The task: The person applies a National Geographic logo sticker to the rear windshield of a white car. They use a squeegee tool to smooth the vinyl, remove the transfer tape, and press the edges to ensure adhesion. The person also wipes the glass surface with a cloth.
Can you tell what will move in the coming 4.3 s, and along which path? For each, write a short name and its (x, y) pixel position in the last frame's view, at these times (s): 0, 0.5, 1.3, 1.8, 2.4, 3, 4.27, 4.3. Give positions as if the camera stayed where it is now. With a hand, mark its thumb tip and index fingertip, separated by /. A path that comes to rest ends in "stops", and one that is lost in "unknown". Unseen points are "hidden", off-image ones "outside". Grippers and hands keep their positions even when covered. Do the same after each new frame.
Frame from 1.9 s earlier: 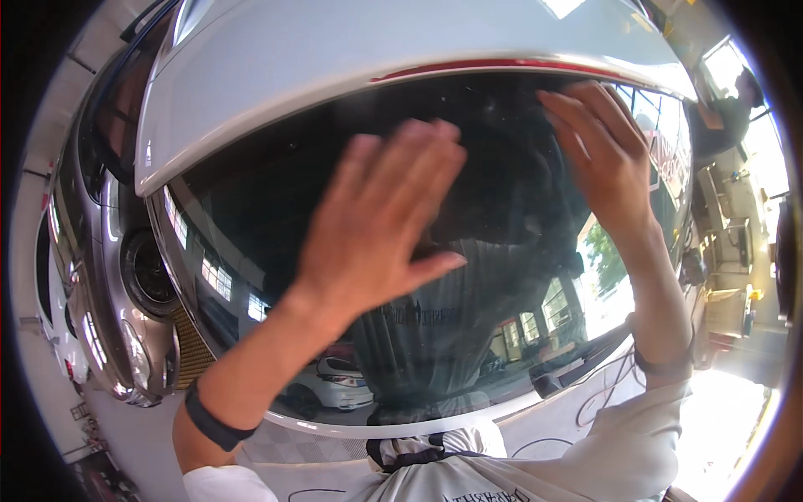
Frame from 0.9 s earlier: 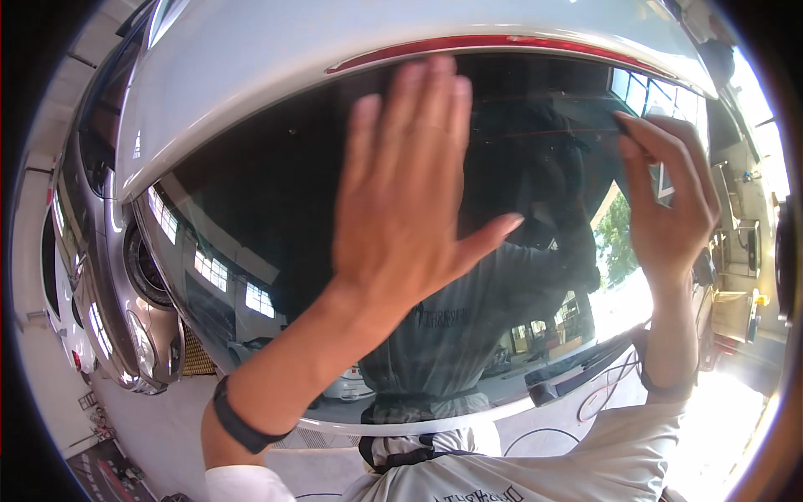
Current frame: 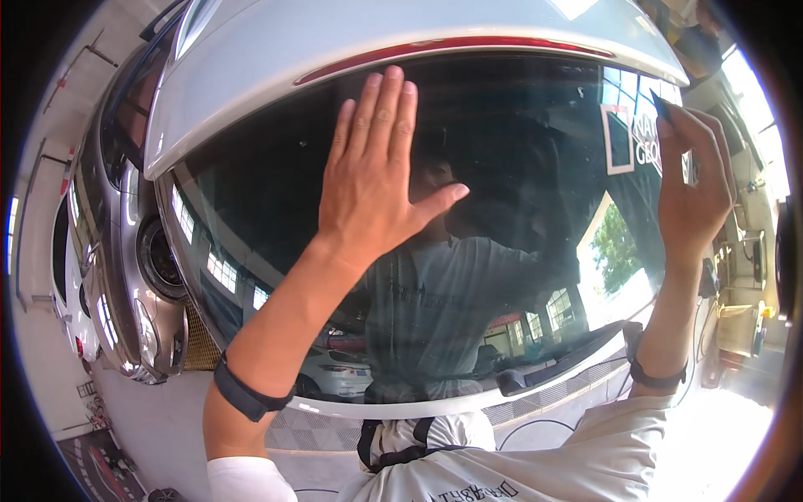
dark flat scraper blade: (660, 107) (695, 253) (632, 104) (614, 96) (607, 118) (592, 123) (695, 153) (694, 156)
left hand: (468, 184)/(410, 83) (585, 225)/(607, 157) (562, 175)/(576, 97) (549, 198)/(553, 113) unknown
right hand: (661, 124)/(663, 107) (695, 260)/(699, 246) (640, 118)/(638, 108) (623, 120)/(619, 107) (619, 126)/(618, 113) (612, 128)/(609, 113) (694, 160)/(700, 151) (689, 165)/(693, 155)

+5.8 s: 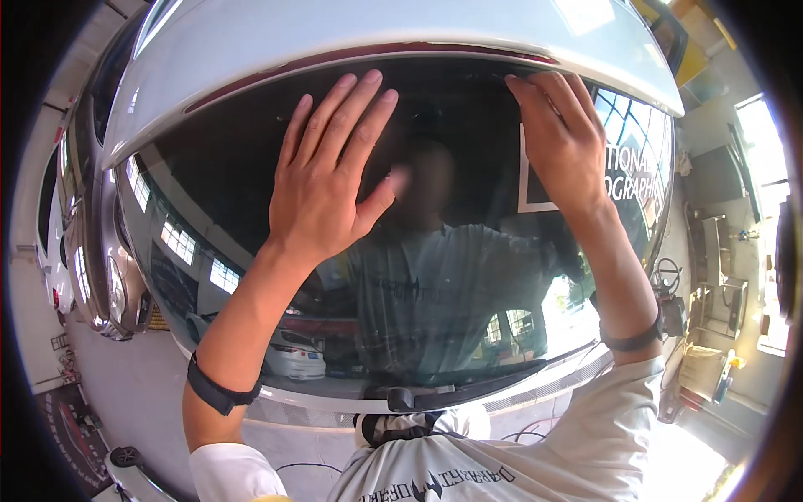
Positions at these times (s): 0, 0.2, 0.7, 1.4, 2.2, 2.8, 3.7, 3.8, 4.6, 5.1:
dark flat scraper blade: (508, 79) (510, 78) (476, 85) (481, 75) (658, 131) (637, 187) (600, 257) (614, 267) (414, 312) (414, 316)
right hand: (523, 112)/(510, 84) (532, 102)/(515, 76) (506, 108)/(494, 80) (500, 104)/(488, 80) (666, 150)/(668, 134) (488, 98)/(477, 74) (607, 268)/(608, 257) (616, 278)/(620, 265) (435, 315)/(431, 305) (439, 322)/(435, 308)

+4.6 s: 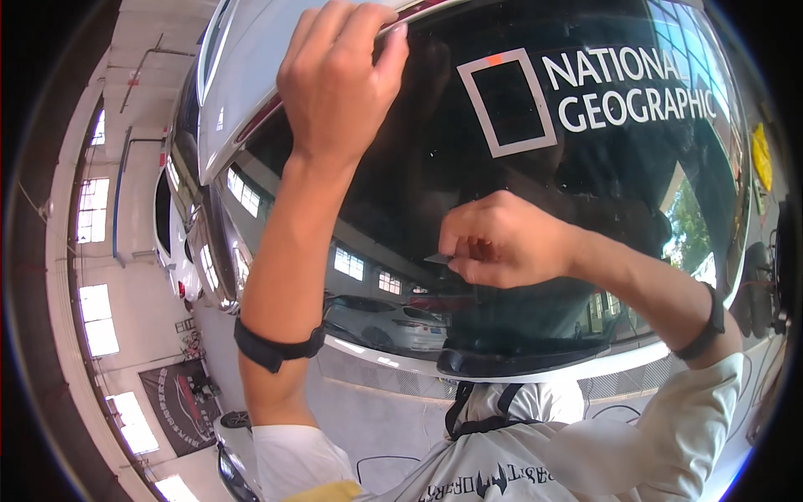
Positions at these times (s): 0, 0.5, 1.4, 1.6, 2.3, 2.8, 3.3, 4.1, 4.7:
dark flat scraper blade: (442, 260) (440, 263) (445, 253) (459, 208) (487, 47) (484, 40) (480, 33) (523, 119) (503, 116)
left hand: (407, 25)/(401, 16) (416, 5)/(404, 12) (343, 47)/(315, 40) (326, 65)/(297, 53) (315, 81)/(292, 64) (316, 91)/(289, 75) (319, 82)/(292, 65) (410, 19)/(402, 15) (422, 13)/(421, 13)
right hand: (464, 263)/(461, 253) (470, 271)/(464, 257) (467, 261)/(459, 249) (469, 210)/(464, 196) (493, 35)/(484, 13) (505, 46)/(490, 25) (487, 25)/(489, 13) (524, 113)/(541, 107) (517, 121)/(533, 118)

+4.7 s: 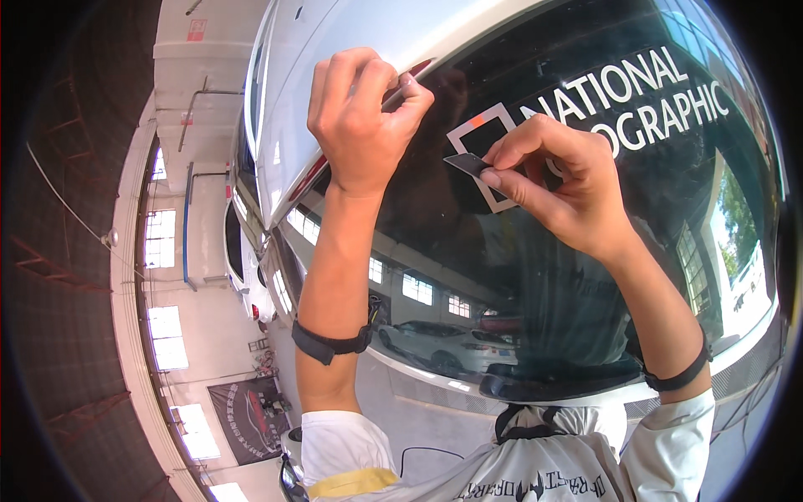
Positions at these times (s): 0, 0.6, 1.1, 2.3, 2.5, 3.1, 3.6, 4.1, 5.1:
dark flat scraper blade: (481, 173) (484, 164) (484, 164) (482, 163) (484, 164) (504, 157) (497, 149) (523, 146) (507, 212)
left hand: (398, 77)/(391, 82) (396, 79)/(396, 78) (400, 79)/(398, 82) (409, 79)/(393, 84) (401, 101)/(376, 106) (363, 134)/(370, 112) (362, 109)/(369, 100) (376, 101)/(375, 94) (347, 127)/(344, 131)
right hand: (498, 174)/(510, 170) (499, 167)/(512, 160) (500, 169)/(512, 162) (501, 168)/(516, 162) (502, 170)/(515, 163) (511, 155)/(520, 145) (503, 140)/(513, 135) (510, 133)/(523, 128) (525, 203)/(526, 190)

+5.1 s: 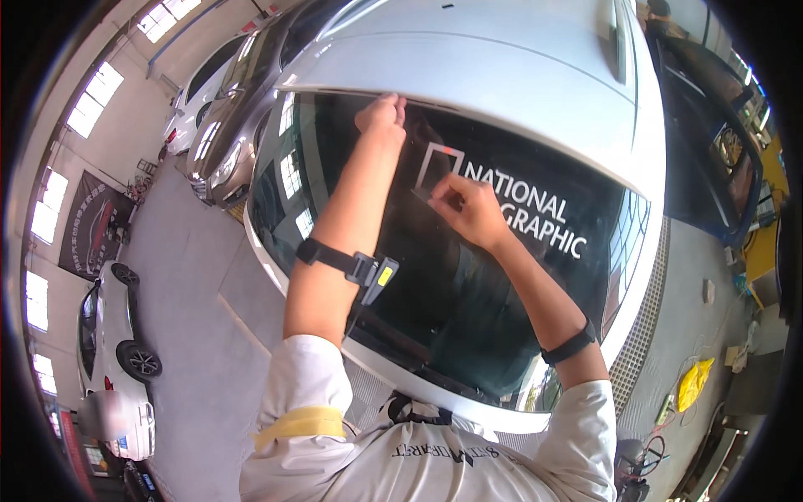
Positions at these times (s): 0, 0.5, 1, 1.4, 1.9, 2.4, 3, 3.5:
thin white film strip: hidden hidden hidden hidden hidden (414, 102) (434, 115) (448, 119)
left hand: (398, 93)/(394, 92) (402, 95)/(403, 95) (398, 94)/(400, 98) (399, 90)/(401, 100) (400, 93)/(406, 98) (410, 104)/(412, 105) (430, 124)/(434, 126) (444, 133)/(447, 137)

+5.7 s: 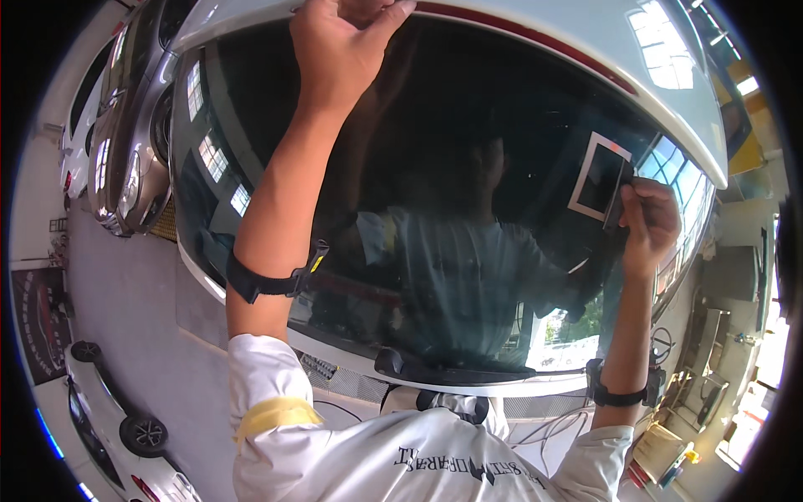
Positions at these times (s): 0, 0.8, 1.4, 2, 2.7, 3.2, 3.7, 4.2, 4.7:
dark flat scraper blade: (619, 197) (647, 213) (651, 234) (561, 148) (504, 82) (511, 85) (494, 87) (577, 126) (562, 118)
left hand: (409, 1)/(382, 8) (410, 62)/(423, 15) (435, 70)/(464, 38) (418, 63)/(455, 40) (433, 65)/(467, 37) (432, 66)/(465, 37) (426, 65)/(454, 34) (456, 13)/(435, 13) (450, 3)/(430, 3)
right hand: (627, 189)/(637, 188) (652, 210)/(660, 212) (663, 227)/(671, 227) (566, 145)/(583, 141) (509, 68)/(523, 53) (515, 64)/(529, 53) (499, 65)/(521, 57) (588, 117)/(606, 116) (570, 104)/(586, 103)

